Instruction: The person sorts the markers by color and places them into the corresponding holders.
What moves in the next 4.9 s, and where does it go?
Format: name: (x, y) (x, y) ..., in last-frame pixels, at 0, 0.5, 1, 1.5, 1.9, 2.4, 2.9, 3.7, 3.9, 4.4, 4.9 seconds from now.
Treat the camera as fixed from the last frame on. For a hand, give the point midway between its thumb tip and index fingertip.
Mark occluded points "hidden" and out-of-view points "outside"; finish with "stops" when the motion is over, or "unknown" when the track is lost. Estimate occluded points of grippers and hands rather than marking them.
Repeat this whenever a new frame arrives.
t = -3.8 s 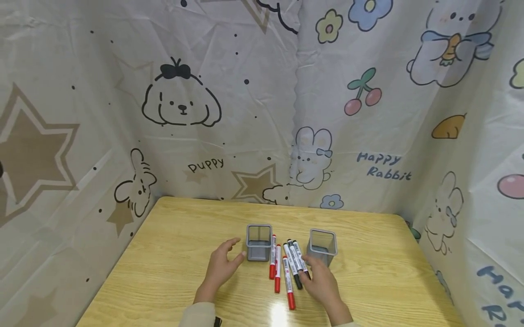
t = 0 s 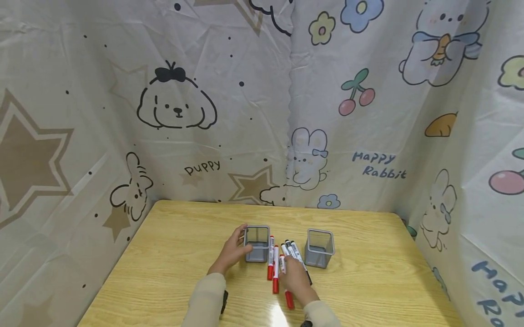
red whiteboard marker: (287, 282) (287, 273) (287, 268) (286, 258) (287, 251) (283, 239) (282, 234) (272, 241) (270, 242) (266, 248) (265, 248)
right hand: (277, 264) (280, 256) (280, 251) (280, 244) (281, 240) (279, 233) (279, 229) (269, 235) (267, 236) (265, 241) (264, 242)

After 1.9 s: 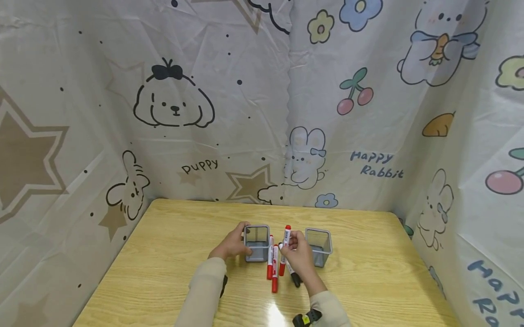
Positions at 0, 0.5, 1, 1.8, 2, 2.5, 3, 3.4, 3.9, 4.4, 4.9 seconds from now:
red whiteboard marker: (285, 250) (280, 238) (280, 233) (270, 240) (268, 242) (264, 247) stops
right hand: (279, 239) (276, 233) (277, 229) (267, 234) (265, 235) (262, 240) (261, 242) (262, 242) (263, 249) (266, 258) (268, 265)

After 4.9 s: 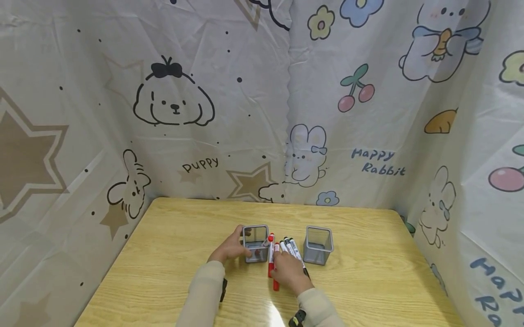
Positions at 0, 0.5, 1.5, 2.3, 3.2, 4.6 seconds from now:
red whiteboard marker: (277, 267) (278, 268) (281, 264) (283, 254) (282, 231) (281, 227)
right hand: (269, 263) (269, 261) (274, 256) (275, 246) (279, 225) (276, 223)

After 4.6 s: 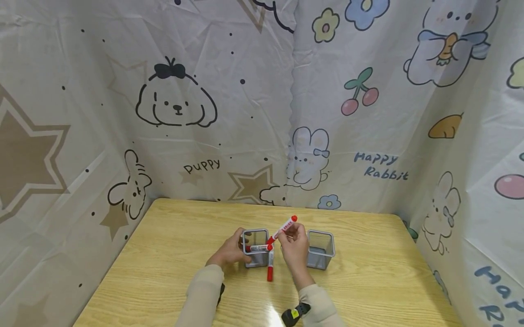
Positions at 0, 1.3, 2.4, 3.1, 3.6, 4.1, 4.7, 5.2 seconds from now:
red whiteboard marker: (282, 230) (270, 238) (263, 241) stops
right hand: (277, 226) (268, 236) (259, 237) (263, 240) (265, 245) (265, 249) (266, 255) (267, 253)

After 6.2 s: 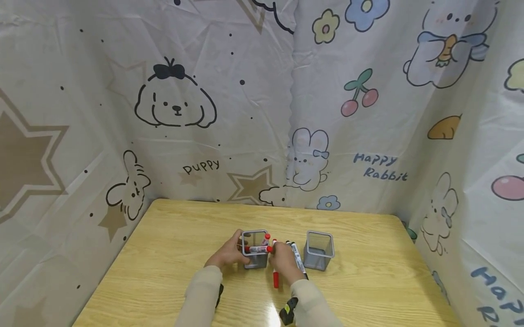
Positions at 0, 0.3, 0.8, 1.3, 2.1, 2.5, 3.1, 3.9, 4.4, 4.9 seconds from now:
red whiteboard marker: (275, 264) (277, 263) (278, 258) (280, 252) (281, 239) (277, 239) (272, 241) (268, 244) (264, 247) (262, 250)
right hand: (267, 252) (268, 249) (274, 243) (276, 237) (278, 229) (275, 231) (271, 235) (266, 237) (262, 240) (259, 243)

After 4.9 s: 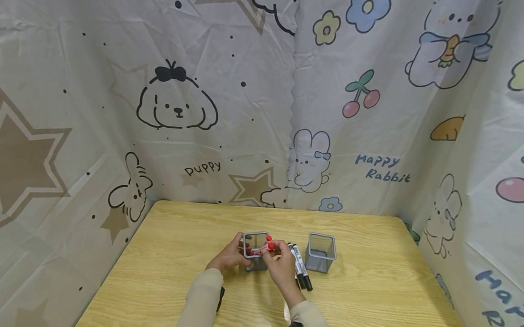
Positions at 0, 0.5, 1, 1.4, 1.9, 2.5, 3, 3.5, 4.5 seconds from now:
left hand: (247, 247) (246, 247) (246, 247) (246, 247) (242, 249) (236, 254) (236, 255) (241, 252) (260, 251)
right hand: (260, 245) (259, 247) (258, 247) (263, 247) (265, 253) (275, 260) (284, 259) (292, 260) (309, 254)

